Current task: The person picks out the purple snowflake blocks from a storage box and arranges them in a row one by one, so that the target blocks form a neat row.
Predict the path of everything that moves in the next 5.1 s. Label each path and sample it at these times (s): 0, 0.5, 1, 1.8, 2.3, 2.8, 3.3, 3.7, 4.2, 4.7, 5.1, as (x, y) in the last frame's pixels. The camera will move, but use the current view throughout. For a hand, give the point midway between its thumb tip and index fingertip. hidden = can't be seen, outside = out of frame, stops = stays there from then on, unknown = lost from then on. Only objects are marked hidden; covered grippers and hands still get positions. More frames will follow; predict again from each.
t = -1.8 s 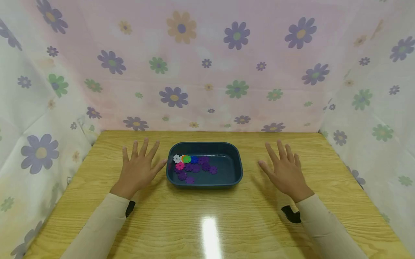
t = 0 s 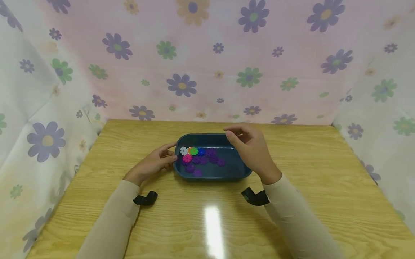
purple snowflake block: (213, 159) (213, 159) (213, 159) (213, 160) (213, 160) (214, 160) (213, 150) (234, 145) (265, 146) (254, 161) (253, 165)
left hand: (181, 149) (180, 148) (180, 149) (180, 151) (179, 150) (180, 150) (179, 151) (176, 151) (174, 152) stops
right hand: (230, 133) (218, 144) (217, 151) (216, 161) (216, 162) (217, 163) (218, 153) (241, 145) (269, 147) (260, 159) (258, 164)

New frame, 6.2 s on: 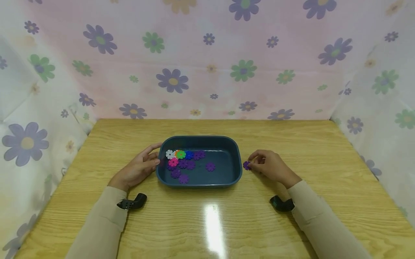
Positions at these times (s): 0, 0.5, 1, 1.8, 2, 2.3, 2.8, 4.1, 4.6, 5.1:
purple snowflake block: (184, 179) (184, 179) (184, 179) (184, 179) (184, 179) (184, 179) (181, 178) (191, 163) (214, 163) (248, 148)
right hand: (254, 164) (253, 154) (218, 153) (183, 169) (184, 174) (185, 179) (186, 180) (198, 163) (224, 161) (256, 148)

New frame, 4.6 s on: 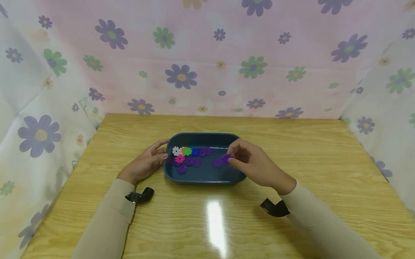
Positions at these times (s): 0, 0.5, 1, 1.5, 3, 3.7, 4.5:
purple snowflake block: (227, 159) (257, 146) (267, 141) (267, 150) (265, 162) stops
right hand: (232, 158) (265, 146) (273, 140) (273, 148) (269, 162) (269, 162) (266, 146)

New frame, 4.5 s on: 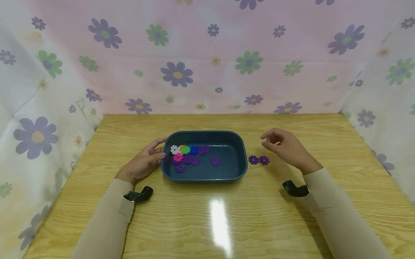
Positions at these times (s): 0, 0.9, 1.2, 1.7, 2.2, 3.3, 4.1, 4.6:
purple snowflake block: (187, 160) (187, 160) (187, 160) (187, 160) (188, 159) (191, 153) (222, 145) (260, 139)
right hand: (264, 142) (197, 150) (190, 152) (190, 157) (190, 159) (193, 155) (227, 143) (267, 137)

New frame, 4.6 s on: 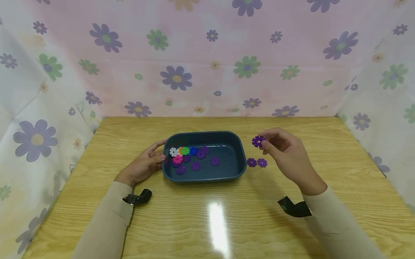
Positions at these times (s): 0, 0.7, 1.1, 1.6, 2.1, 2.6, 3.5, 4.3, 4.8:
purple snowflake block: (258, 142) (281, 138) (281, 146) (276, 156) (273, 161) (272, 162) stops
right hand: (265, 139) (286, 135) (287, 142) (281, 153) (278, 158) (277, 160) (277, 160) (265, 154) (242, 153)

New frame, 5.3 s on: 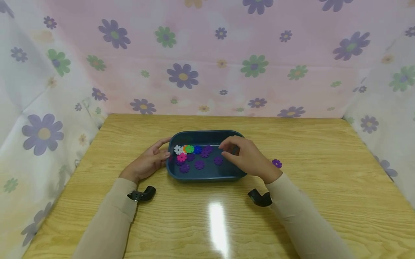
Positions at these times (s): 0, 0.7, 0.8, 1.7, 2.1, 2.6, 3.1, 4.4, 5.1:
purple snowflake block: (219, 161) hidden hidden (217, 162) (214, 163) (214, 164) (214, 163) (282, 146) (288, 161)
right hand: (224, 153) (214, 158) (215, 158) (218, 160) (219, 163) (217, 165) (218, 164) (288, 145) (293, 161)

